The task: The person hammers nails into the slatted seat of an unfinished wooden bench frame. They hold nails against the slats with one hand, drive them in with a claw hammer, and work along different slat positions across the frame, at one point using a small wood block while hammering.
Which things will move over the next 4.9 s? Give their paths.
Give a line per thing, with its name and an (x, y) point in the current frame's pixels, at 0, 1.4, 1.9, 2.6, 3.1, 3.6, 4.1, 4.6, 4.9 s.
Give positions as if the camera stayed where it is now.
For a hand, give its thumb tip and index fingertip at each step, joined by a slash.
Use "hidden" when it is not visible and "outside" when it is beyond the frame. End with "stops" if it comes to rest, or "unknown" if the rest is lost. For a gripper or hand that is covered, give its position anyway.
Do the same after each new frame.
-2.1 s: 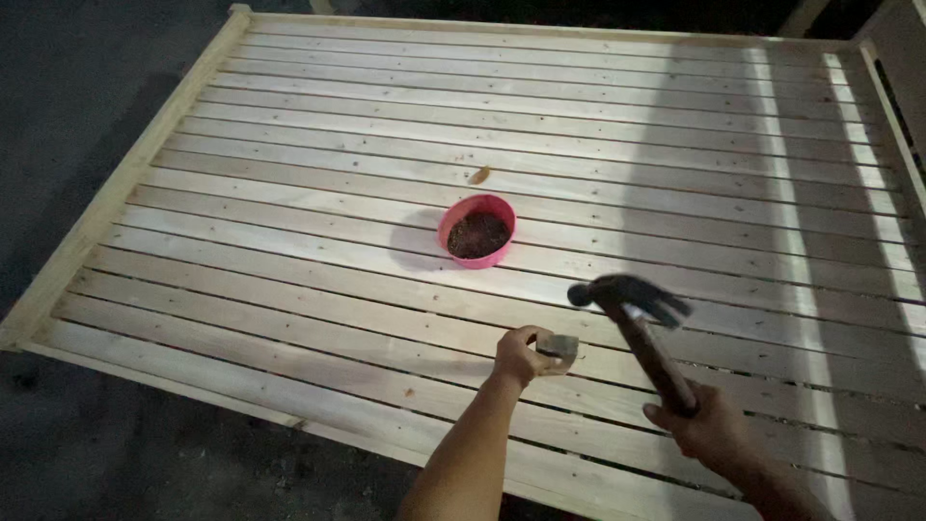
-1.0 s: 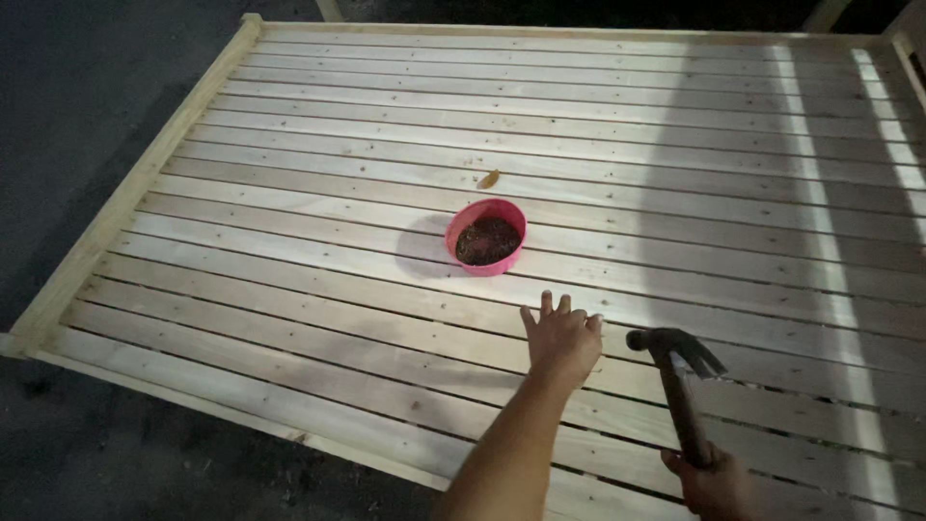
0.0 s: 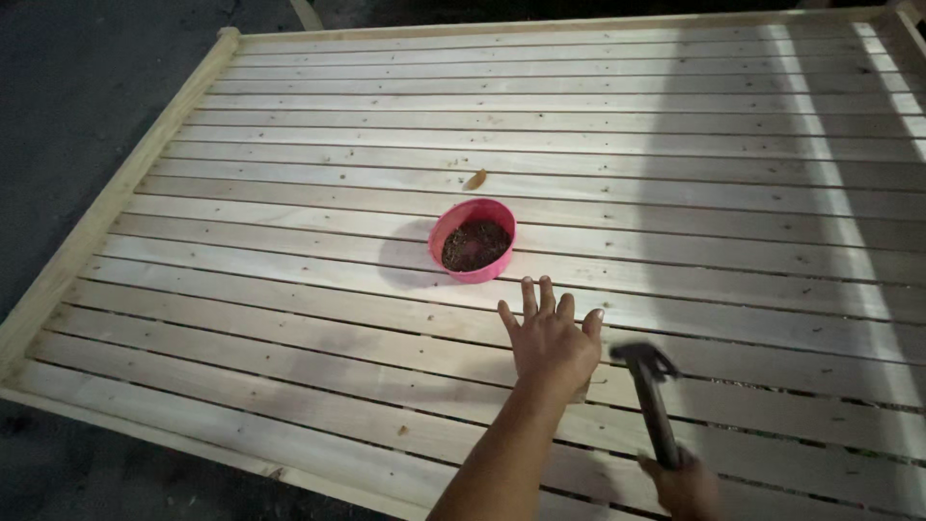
claw hammer with wooden handle: (653, 402) (667, 415) (652, 420) (640, 410) (644, 424) (695, 455) (676, 463) (675, 465) (655, 466)
small wedge-shaped wood block: (580, 389) hidden (579, 387) (571, 382) stops
left hand: (597, 313)/(565, 299) (594, 328)/(565, 316) (590, 313)/(567, 308) (585, 302)/(559, 297) (593, 301)/(566, 302) (589, 294)/(566, 303) (589, 299)/(564, 306) (589, 303)/(567, 323) (590, 309)/(569, 325)
right hand: (632, 451)/(660, 462) (630, 457)/(652, 473) (637, 426)/(662, 441) (634, 464)/(652, 468) (638, 482)/(653, 477) (669, 473)/(697, 451) (655, 472)/(676, 453) (666, 496)/(695, 483) outside/(668, 510)

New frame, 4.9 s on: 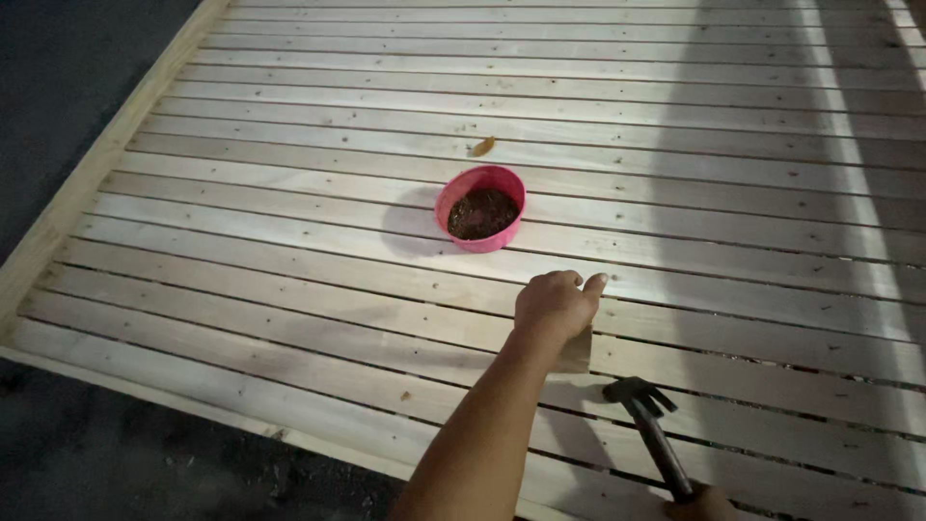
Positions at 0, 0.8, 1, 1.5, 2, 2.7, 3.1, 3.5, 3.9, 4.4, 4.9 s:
claw hammer with wooden handle: (655, 437) (649, 469) (662, 487) (645, 486) (633, 506) (649, 486) (685, 404) (754, 391) (782, 365) (777, 346) (818, 349)
small wedge-shaped wood block: (576, 350) (577, 367) (576, 369) (568, 359) (559, 350) (555, 313) (631, 340) (679, 358) (742, 248) (751, 235) (797, 237)
left hand: (604, 278)/(579, 294) (603, 301)/(579, 327) (603, 299)/(579, 323) (613, 331)/(604, 305) (619, 424)/(643, 367) (586, 373)/(596, 314) (616, 361)/(620, 351) (681, 368)/(672, 351) (733, 256)/(738, 252) (737, 241)/(738, 240) (792, 229)/(803, 224)
right hand: (652, 497)/(666, 478) outside outside outside outside outside (641, 449)/(656, 469) (704, 428)/(731, 450) (727, 395)/(751, 416) (714, 365)/(734, 388) (771, 376)/(791, 395)

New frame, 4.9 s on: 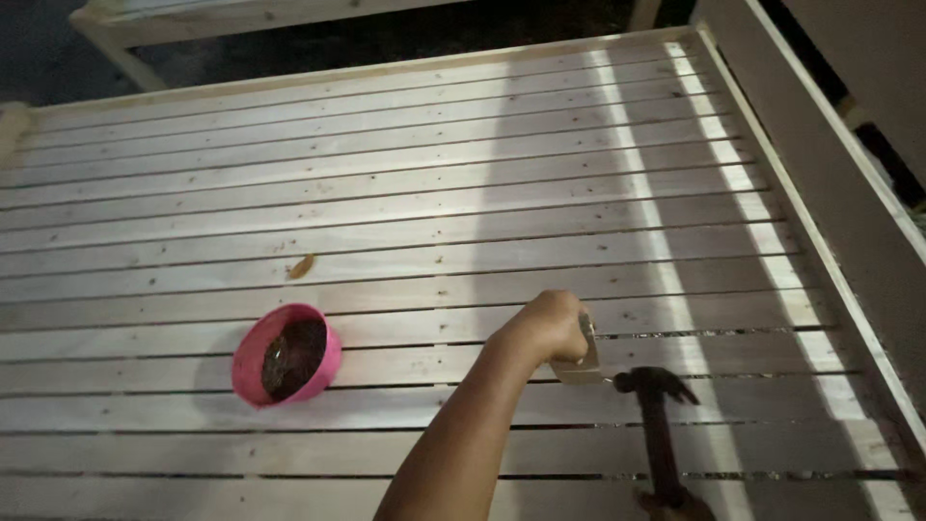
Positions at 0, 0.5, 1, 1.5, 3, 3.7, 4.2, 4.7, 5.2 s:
claw hammer with wooden handle: (657, 431) (715, 425) (699, 377) (692, 380) (671, 372) (725, 379) (694, 384) (729, 430) (738, 440)
small wedge-shaped wood block: (580, 356) (587, 355) (597, 348) (604, 355) (610, 358) (609, 358) (610, 358) (545, 359) (651, 365)
left hand: (572, 350)/(586, 338) (576, 356)/(592, 332) (602, 352)/(594, 299) (615, 367)/(569, 273) (600, 382)/(604, 357) (593, 374)/(602, 354) (599, 383)/(603, 354) (527, 375)/(527, 347) (654, 393)/(649, 365)
right hand: (618, 473)/(642, 488) (676, 466)/(696, 479) (666, 446)/(685, 455) (676, 457)/(699, 471) (664, 434)/(681, 443) (684, 410)/(696, 414) (677, 433)/(692, 442) (691, 486)/(707, 490) (702, 498)/(714, 501)

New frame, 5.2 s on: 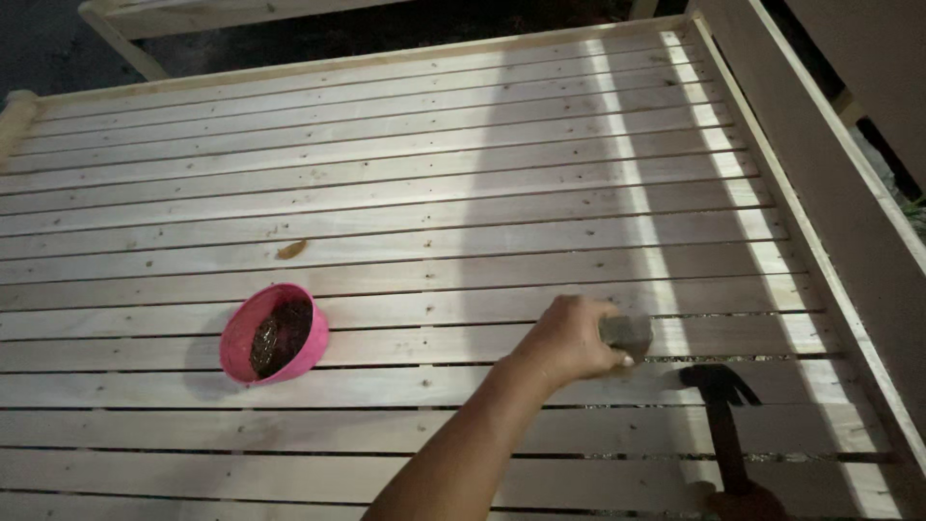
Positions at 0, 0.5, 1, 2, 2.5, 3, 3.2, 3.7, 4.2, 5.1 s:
claw hammer with wooden handle: (722, 426) (723, 424) (723, 420) (660, 436) (661, 432) (725, 437) (749, 446) (704, 429) (707, 422) (699, 404)
small wedge-shaped wood block: (625, 340) (598, 363) (587, 373) (584, 391) (585, 393) (589, 396) (605, 393) (603, 420) (598, 393) (584, 384)
left hand: (627, 367)/(624, 341) (601, 375)/(596, 344) (588, 382)/(582, 355) (595, 401)/(551, 317) (594, 409)/(553, 323) (587, 410)/(572, 348) (593, 414)/(592, 395) (605, 431)/(594, 415) (597, 408)/(594, 391) (604, 389)/(554, 330)
right hand: (684, 483)/(698, 487) (691, 490)/(702, 494) (686, 492)/(697, 493) (661, 514)/(683, 520) (668, 516)/outside (703, 508)/(722, 520) (723, 518)/outside (688, 491)/(716, 513) (683, 475)/(709, 493) (684, 469)/(707, 477)

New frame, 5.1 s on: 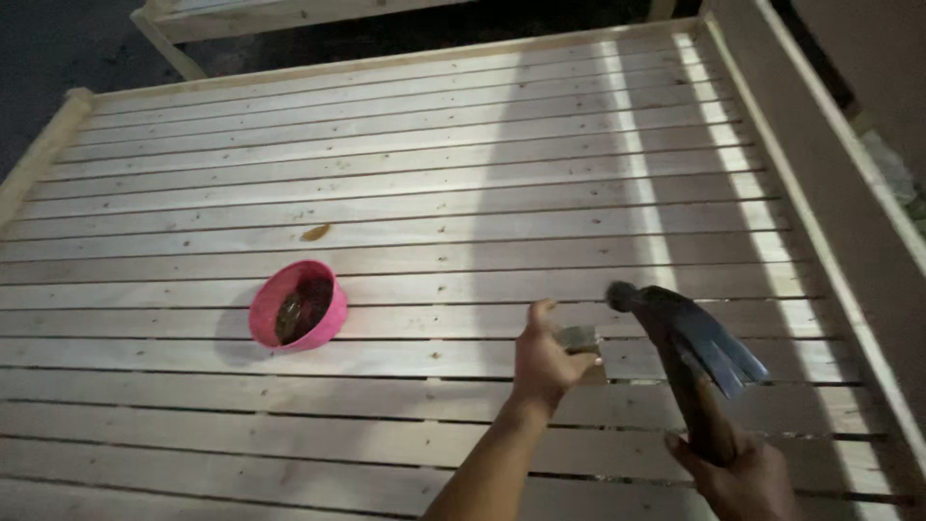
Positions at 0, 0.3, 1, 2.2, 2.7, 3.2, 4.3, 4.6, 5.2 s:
claw hammer with wooden handle: (693, 376) (650, 391) (707, 370) (726, 357) (688, 372) (689, 413) (687, 411) (689, 409) (690, 421)
small wedge-shaped wood block: (582, 352) (576, 353) (580, 357) (580, 358) (581, 359) (562, 356) (562, 366) (569, 363) (576, 391)
left hand: (600, 357)/(555, 302) (598, 358)/(537, 293) (597, 364)/(573, 336) (592, 370)/(574, 346) (595, 374)/(571, 344) (567, 374)/(550, 340) (563, 391)/(553, 357) (576, 384)/(563, 350) (578, 403)/(565, 367)
right hand: (676, 435)/(699, 446) (660, 456)/(682, 441) (682, 431)/(704, 446) (672, 409)/(689, 416) (672, 428)/(688, 433) (682, 484)/(699, 483) (683, 485)/(700, 484) (682, 485)/(701, 491) (690, 499)/(704, 500)

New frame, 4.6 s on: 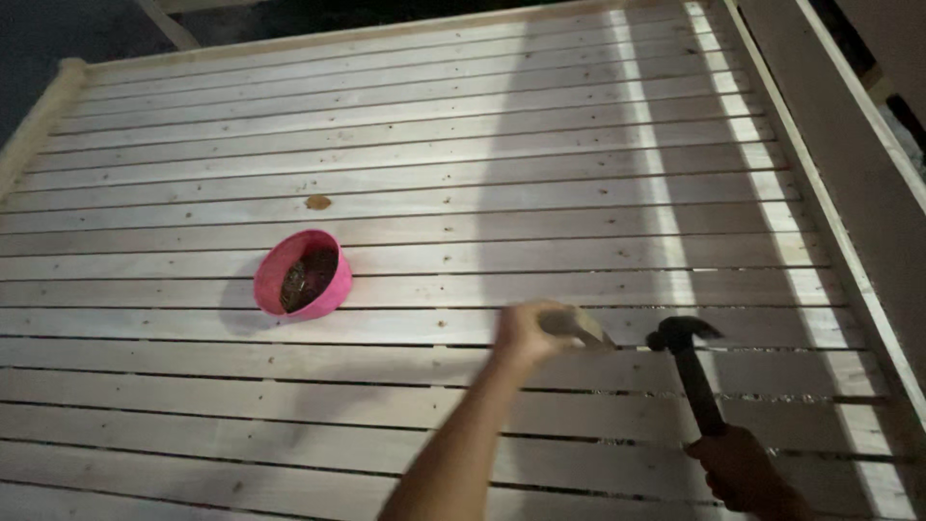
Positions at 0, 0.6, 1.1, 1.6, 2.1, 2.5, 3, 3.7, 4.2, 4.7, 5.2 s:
claw hammer with wooden handle: (693, 376) (694, 388) (693, 402) (723, 349) (688, 394) (680, 383) (730, 393) (698, 415) (712, 421) (717, 403) (727, 386)
small wedge-shaped wood block: (577, 327) (585, 353) (588, 360) (593, 354) (594, 362) (599, 362) (602, 367) (615, 372) (614, 388) (609, 373) (610, 372)
left hand: (583, 347)/(571, 315) (587, 363)/(573, 330) (592, 370)/(581, 334) (601, 362)/(585, 333) (604, 370)/(590, 346) (602, 376)/(589, 352) (601, 390)/(588, 352) (610, 392)/(599, 373) (617, 405)/(602, 385) (609, 395)/(598, 378) (604, 388)/(597, 377)
right hand: (685, 449)/(703, 455) (692, 462)/(706, 464) (692, 479)/(711, 485) (700, 429)/(727, 441) (689, 459)/(709, 459) (678, 455)/(698, 462) (711, 457)/(748, 473) (675, 462)/(701, 469) (682, 471)/(710, 478) (678, 464)/(686, 467) (677, 451)/(695, 466)

